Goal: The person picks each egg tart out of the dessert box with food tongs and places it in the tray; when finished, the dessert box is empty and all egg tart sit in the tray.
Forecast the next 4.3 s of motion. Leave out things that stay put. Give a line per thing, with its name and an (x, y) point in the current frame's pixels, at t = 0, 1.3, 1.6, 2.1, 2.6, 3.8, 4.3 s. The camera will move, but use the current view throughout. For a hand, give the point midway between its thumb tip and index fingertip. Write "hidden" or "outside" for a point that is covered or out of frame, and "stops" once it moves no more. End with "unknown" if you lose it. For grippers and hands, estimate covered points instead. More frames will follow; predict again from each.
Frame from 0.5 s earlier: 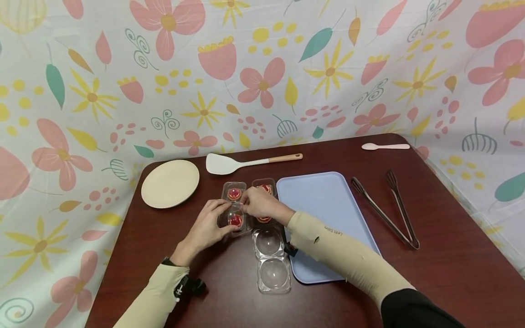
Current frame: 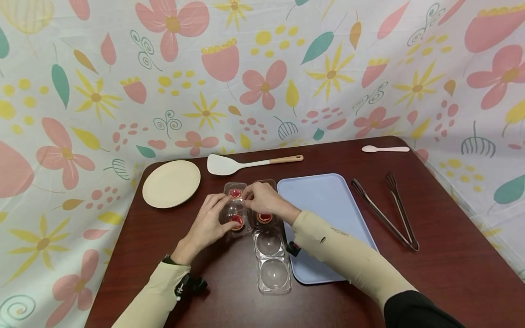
clear plastic dome lid: (234, 212) (235, 210) (235, 211) (233, 213) (233, 218) (235, 226) (237, 232)
left hand: (244, 210) (248, 210) (249, 212) (245, 210) (241, 207) (245, 226) (244, 234)
right hand: (250, 202) (249, 207) (250, 208) (251, 208) (253, 210) (255, 224) (252, 233)

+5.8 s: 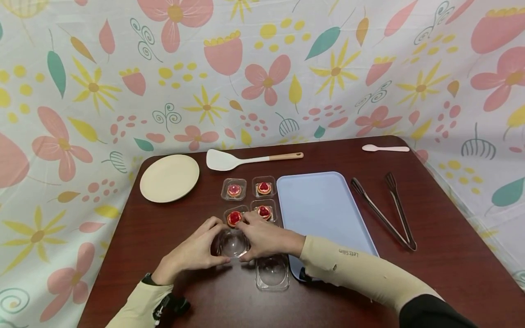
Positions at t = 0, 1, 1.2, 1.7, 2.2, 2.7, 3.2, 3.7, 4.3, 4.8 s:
left hand: (239, 246) (239, 248) (240, 248) (240, 249) (241, 248) (240, 246) (236, 227) (235, 211) (234, 197) (235, 190)
right hand: (246, 246) (245, 248) (246, 249) (245, 248) (245, 247) (246, 245) (245, 226) (247, 203) (248, 191) (247, 182)

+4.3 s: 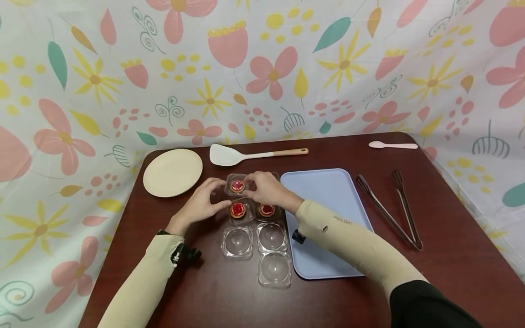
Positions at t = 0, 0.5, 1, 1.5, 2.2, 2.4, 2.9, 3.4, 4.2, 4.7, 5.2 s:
left hand: (237, 193) (239, 186) (242, 182) (243, 182) (246, 185) stops
right hand: (252, 188) (251, 179) (252, 176) (253, 176) (256, 179) (258, 182) (259, 181) (260, 179) (254, 174) stops

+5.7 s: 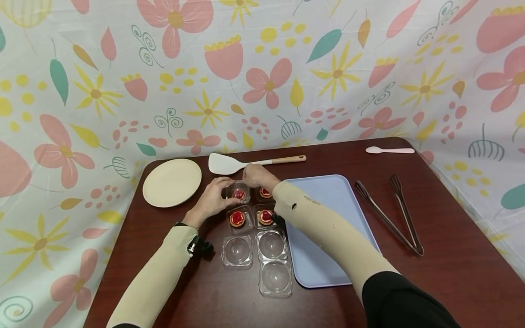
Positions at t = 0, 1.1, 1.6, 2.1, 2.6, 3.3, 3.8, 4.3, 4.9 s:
clear plastic dome lid: (238, 190) (238, 188) (239, 189) (239, 189) (239, 190) (239, 192) (238, 193) (238, 197) (236, 207)
left hand: (246, 191) (248, 188) (248, 189) (249, 189) (250, 189) (251, 190) (251, 190) (250, 192) (251, 204)
right hand: (256, 180) (254, 178) (254, 175) (256, 178) (256, 187) (255, 190) (259, 190) (260, 195) (259, 205)

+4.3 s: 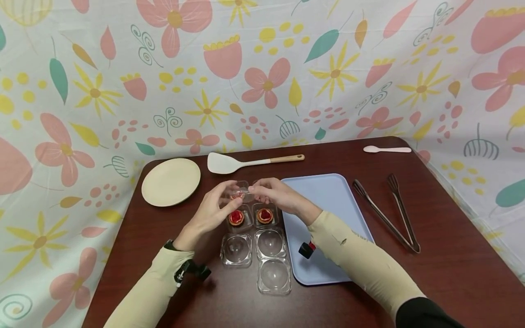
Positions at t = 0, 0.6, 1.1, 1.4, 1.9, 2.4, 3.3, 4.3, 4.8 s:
clear plastic dome lid: (237, 196) (235, 205) (235, 217) (237, 226) (241, 246) (241, 261) (238, 277) (239, 282) (238, 282)
left hand: (248, 191) (249, 202) (250, 217) (251, 228) (249, 248) (247, 263) (246, 276) (246, 282) (245, 284)
right hand: (259, 193) (258, 204) (258, 217) (257, 228) (254, 248) (251, 261) (250, 275) (251, 282) (250, 282)

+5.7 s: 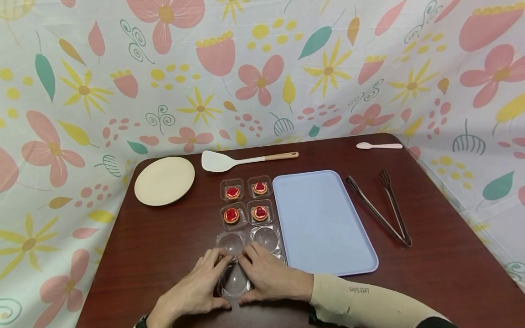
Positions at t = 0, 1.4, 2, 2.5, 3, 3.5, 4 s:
left hand: (241, 280) (252, 231) (258, 220) (262, 213) (265, 212) (266, 211) unknown
right hand: (246, 279) (293, 216) (323, 201) (347, 194) (369, 192) (381, 195) (388, 199)

